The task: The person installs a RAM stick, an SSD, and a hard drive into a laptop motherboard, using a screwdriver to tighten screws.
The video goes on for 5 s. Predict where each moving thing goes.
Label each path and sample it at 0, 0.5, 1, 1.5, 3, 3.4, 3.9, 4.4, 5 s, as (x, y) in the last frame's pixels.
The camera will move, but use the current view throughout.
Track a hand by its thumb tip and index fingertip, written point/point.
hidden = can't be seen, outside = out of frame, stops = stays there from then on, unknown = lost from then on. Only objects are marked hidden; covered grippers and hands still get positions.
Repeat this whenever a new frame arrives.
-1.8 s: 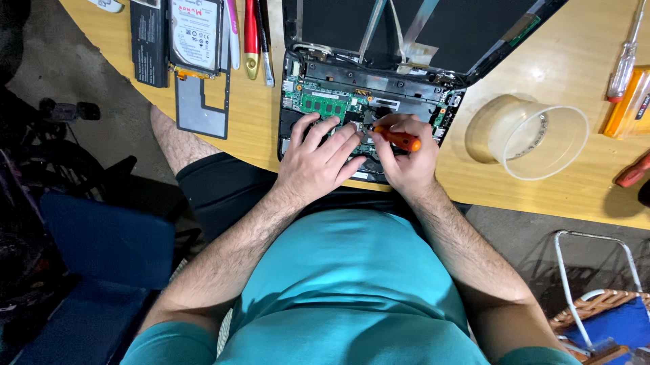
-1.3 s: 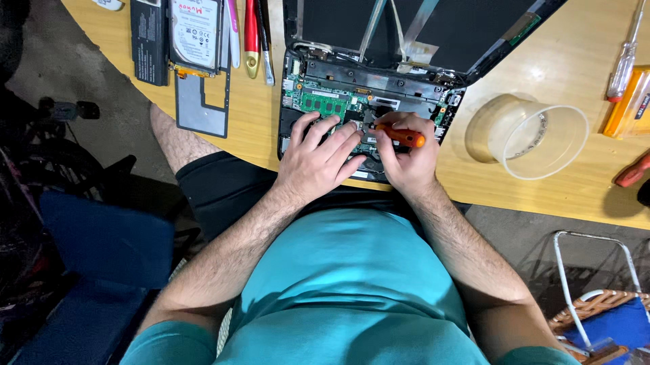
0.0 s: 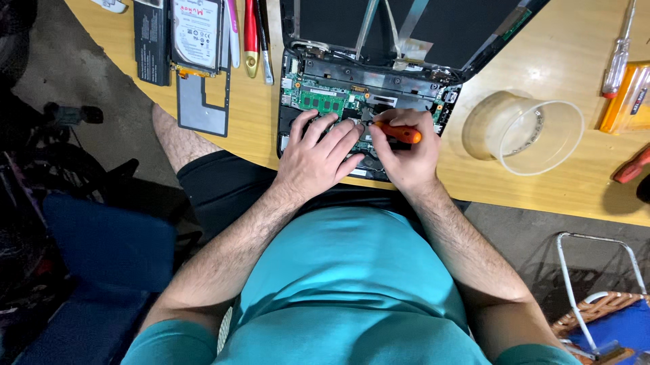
orange-handled precision screwdriver: (397, 132) (382, 131) (377, 136) (365, 137) (370, 135) (370, 138) (369, 134) (371, 133) hidden
right hand: (372, 127)/(393, 125) (375, 128)/(386, 131) (371, 132)/(387, 135) (368, 134)/(385, 140) (368, 130)/(392, 135) (368, 117)/(394, 154) (367, 124)/(387, 130) (377, 120)/(394, 134) (363, 122)/(387, 137)

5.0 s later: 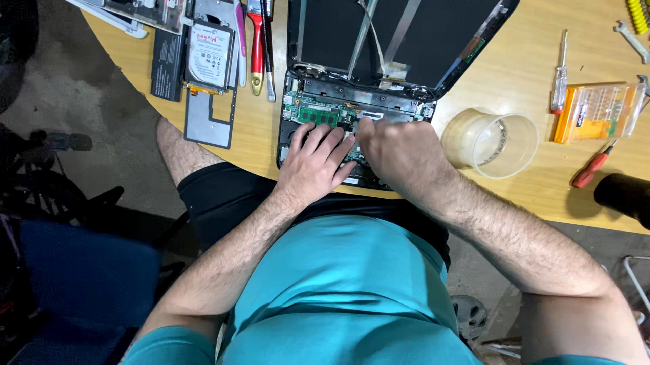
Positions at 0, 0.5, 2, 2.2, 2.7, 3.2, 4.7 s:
left hand: (354, 160)/(352, 137) (353, 158)/(352, 137) (347, 157)/(344, 143) (333, 154)/(329, 140) (342, 136)/(344, 127) (354, 120)/(353, 121) (358, 128)/(357, 126)
right hand: (358, 126)/(378, 141) (358, 133)/(370, 136) (432, 180)/(435, 171) (423, 183)/(427, 166) (408, 169)/(407, 163) (368, 124)/(369, 119) (376, 130)/(378, 130)

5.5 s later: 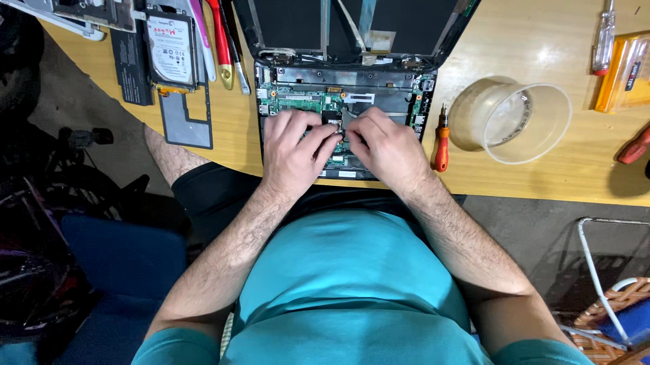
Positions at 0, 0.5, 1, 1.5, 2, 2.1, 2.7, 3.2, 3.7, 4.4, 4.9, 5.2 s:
left hand: (336, 132)/(332, 131) (336, 143)/(338, 133) (333, 142)/(340, 130) (330, 144)/(338, 131) (330, 143)/(338, 129) (330, 143)/(339, 128) (331, 144)/(341, 125) (331, 146)/(338, 128) (330, 146)/(339, 126) (330, 148)/(339, 126) (332, 149)/(339, 127) (337, 153)/(340, 128)
right hand: (353, 128)/(352, 130) (356, 124)/(353, 127) (356, 122)/(352, 126) (356, 122)/(352, 126) (356, 121)/(352, 125) (355, 121)/(352, 125) (355, 123)/(352, 124) (356, 117)/(354, 118) (372, 130)/(373, 129) (364, 124)/(362, 123) (383, 173)/(386, 180) (384, 182)/(385, 185)

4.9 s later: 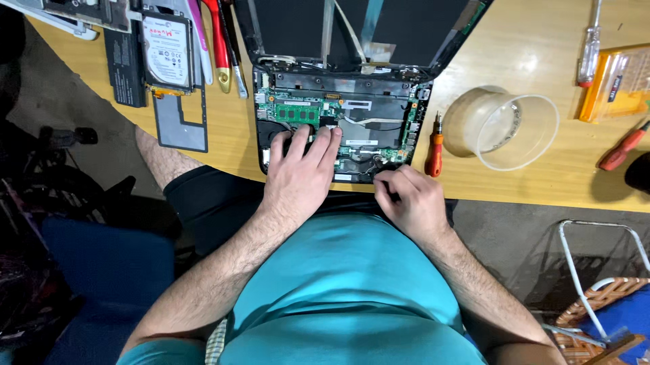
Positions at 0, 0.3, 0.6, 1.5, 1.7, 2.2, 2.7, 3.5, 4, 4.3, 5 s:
left hand: (329, 155)/(336, 133) (334, 158)/(338, 134) (331, 169)/(334, 145) outside/(387, 320) (385, 332)/(378, 330) (392, 327)/(361, 315) (287, 236)/(291, 244) (285, 164)/(294, 145) (293, 167)/(302, 147) (254, 163)/(258, 161) (257, 168)/(255, 151)
right hand: (378, 179)/(382, 185) (379, 187)/(380, 190) (389, 201)/(392, 200) (231, 364)/outside (254, 352)/(221, 351) (293, 329)/(282, 333) (345, 264)/(320, 267) (418, 253)/(409, 215) (418, 242)/(410, 209) (421, 234)/(410, 208) (403, 175)/(406, 176)

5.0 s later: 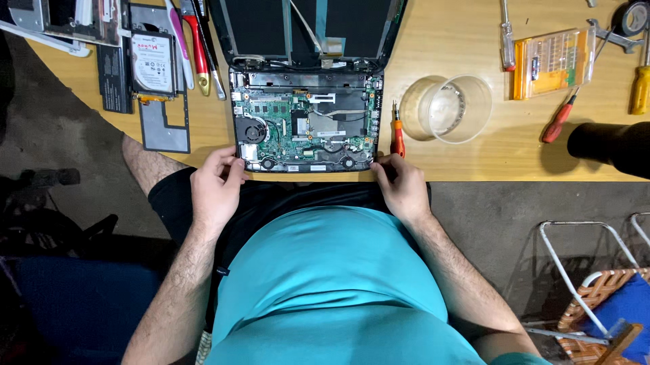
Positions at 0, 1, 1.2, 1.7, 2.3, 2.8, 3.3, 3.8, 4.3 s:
white laptop palmrest cover with metallic underside: (69, 16) (69, 16) (69, 16) (69, 16) (69, 16) outside outside outside (166, 193)
left hand: (239, 164)/(237, 149) (238, 163)/(237, 154) (241, 166)/(239, 156) (229, 157)/(229, 150) (140, 73)/(140, 89) (117, 20)/outside (89, 8)/(79, 28) (112, 171)/(105, 172) (149, 272)/(178, 260)
right hand: (374, 163)/(377, 165) (370, 167)/(377, 165) (374, 166)/(379, 165) (378, 166)/(389, 189) (334, 168)/(333, 167) (319, 169)/(320, 169) (320, 171)/(320, 170) (321, 174)/(321, 175) (330, 173)/(352, 105)

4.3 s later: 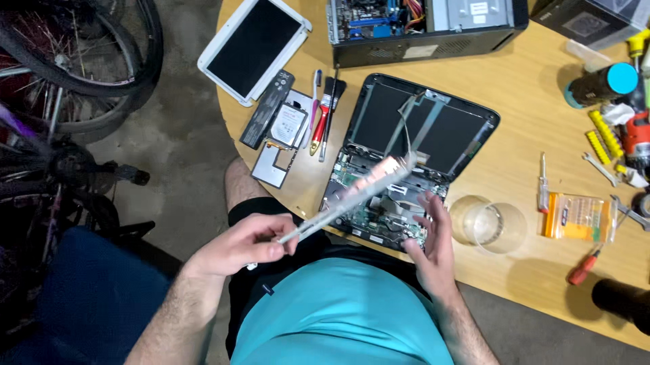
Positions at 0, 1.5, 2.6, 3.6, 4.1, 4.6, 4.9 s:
white laptop palmrest cover with metallic underside: (350, 198) (353, 290) (386, 275) (389, 216) (389, 243) (394, 256) (395, 244)
left hand: (286, 251)/(293, 254) (304, 241)/(296, 247) (326, 245)/(322, 248) (324, 228)/(322, 210) (318, 248)/(320, 237) (323, 246)/(325, 241) (322, 243)/(324, 233)
right hand: (404, 237)/(436, 194) (405, 283)/(409, 280) (423, 279)/(426, 272) (424, 263)/(431, 255) (431, 289)/(447, 278) (428, 291)/(443, 286) (431, 289)/(443, 284)

